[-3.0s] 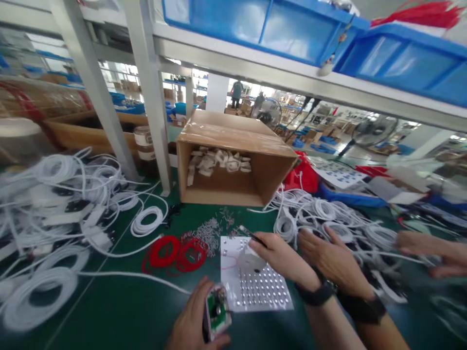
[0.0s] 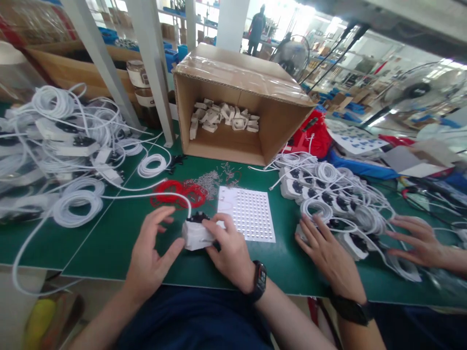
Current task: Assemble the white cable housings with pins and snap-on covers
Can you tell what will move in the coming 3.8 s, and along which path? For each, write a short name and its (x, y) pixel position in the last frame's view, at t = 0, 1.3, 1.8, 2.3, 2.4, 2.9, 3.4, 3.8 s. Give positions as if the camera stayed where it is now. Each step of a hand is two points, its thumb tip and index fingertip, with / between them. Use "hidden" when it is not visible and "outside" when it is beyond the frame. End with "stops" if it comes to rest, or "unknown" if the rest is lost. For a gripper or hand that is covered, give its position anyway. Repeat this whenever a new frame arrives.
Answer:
black tweezers: hidden (243, 170) (230, 204) (244, 199) (235, 202) (228, 206) (216, 221) (230, 188)
left hand: (184, 235)/(178, 214) (170, 228)/(168, 219) (208, 220)/(211, 220) (180, 219)/(172, 217) (177, 219)/(172, 213) (189, 213)/(185, 214) (190, 218)/(193, 218) (189, 217)/(192, 217)
right hand: (225, 242)/(214, 222) (243, 180)/(241, 183) (215, 212)/(215, 215) (228, 207)/(227, 205) (227, 211)/(224, 207) (219, 213)/(215, 214) (220, 223)/(209, 222) (225, 190)/(223, 191)

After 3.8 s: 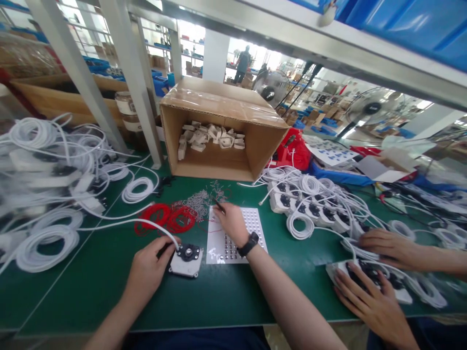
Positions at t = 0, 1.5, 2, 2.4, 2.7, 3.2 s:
white housing with coiled cable: (187, 260) hidden hidden hidden (197, 243) (197, 243)
black tweezers: (220, 207) hidden hidden hidden (219, 270) (229, 231)
right hand: (214, 210)/(212, 211) (382, 276)/(359, 271) (371, 273)/(346, 268) (373, 271)/(346, 267) (196, 302)/(192, 295) (215, 234)/(216, 233)

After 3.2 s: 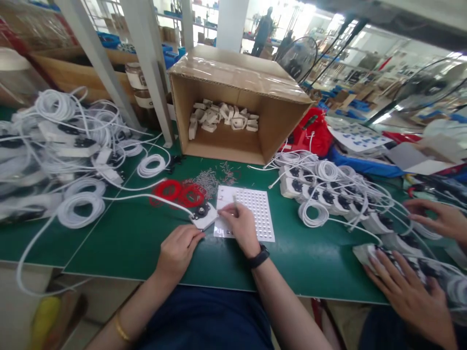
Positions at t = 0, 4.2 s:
left hand: (203, 233)/(203, 235) (207, 230)/(196, 216)

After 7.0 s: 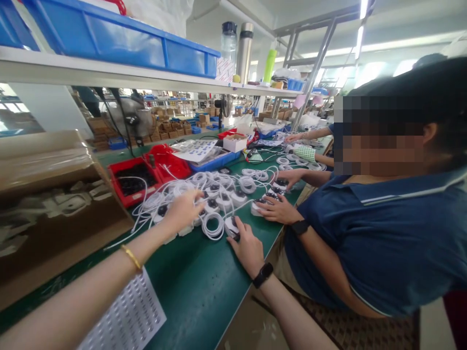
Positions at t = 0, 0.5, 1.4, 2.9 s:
white housing with coiled cable: (232, 228) (230, 254) (218, 251) (212, 249)
left hand: (203, 203)/(200, 192) (198, 232)/(204, 235) (210, 217)/(218, 215) (213, 205)/(214, 210)
right hand: (232, 238)/(235, 218) (238, 271)/(234, 243) (221, 274)/(218, 244) (219, 270)/(213, 241)

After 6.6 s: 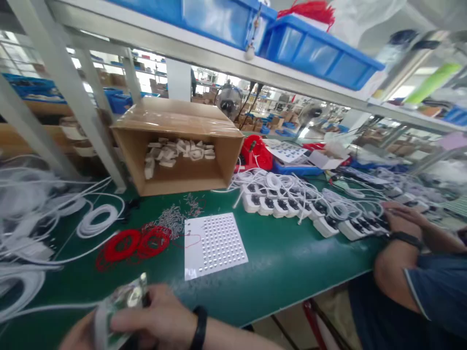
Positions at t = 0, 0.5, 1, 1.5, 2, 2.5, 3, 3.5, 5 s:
white housing with coiled cable: (123, 309) (155, 293) (163, 292) (167, 291) (169, 294) (171, 291) (164, 287) (160, 291) (146, 295)
black tweezers: hidden (171, 278) (166, 274) (198, 237) (228, 225) (254, 227) (246, 223) (180, 254) hidden
right hand: (103, 340)/(108, 314) (144, 302)/(152, 287) (158, 287)/(159, 282) (191, 251)/(189, 247) (219, 235)/(224, 239) (251, 234)/(248, 229) (239, 227)/(241, 228) (171, 261)/(172, 266) unknown

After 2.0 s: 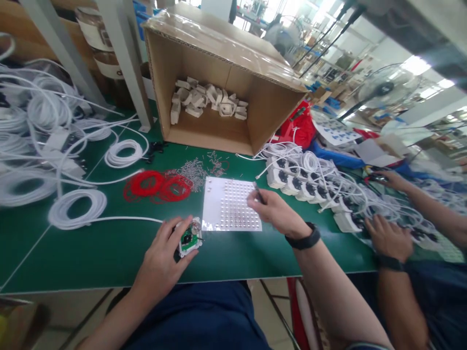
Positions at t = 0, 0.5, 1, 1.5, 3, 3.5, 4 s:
white housing with coiled cable: (189, 238) (191, 236) (186, 232) (183, 234) (170, 235) (177, 232) (177, 232)
black tweezers: (259, 194) (277, 202) (277, 198) (208, 209) hidden (195, 218) (185, 204)
left hand: (193, 246)/(191, 218) (194, 244)/(183, 210) (190, 245)/(180, 213) (184, 247)/(178, 233) (183, 251)/(175, 220) (184, 246)/(177, 219) (184, 246)/(162, 214)
right hand: (246, 201)/(250, 207) (272, 208)/(269, 202) (269, 200)/(269, 201) (198, 213)/(198, 218) unknown

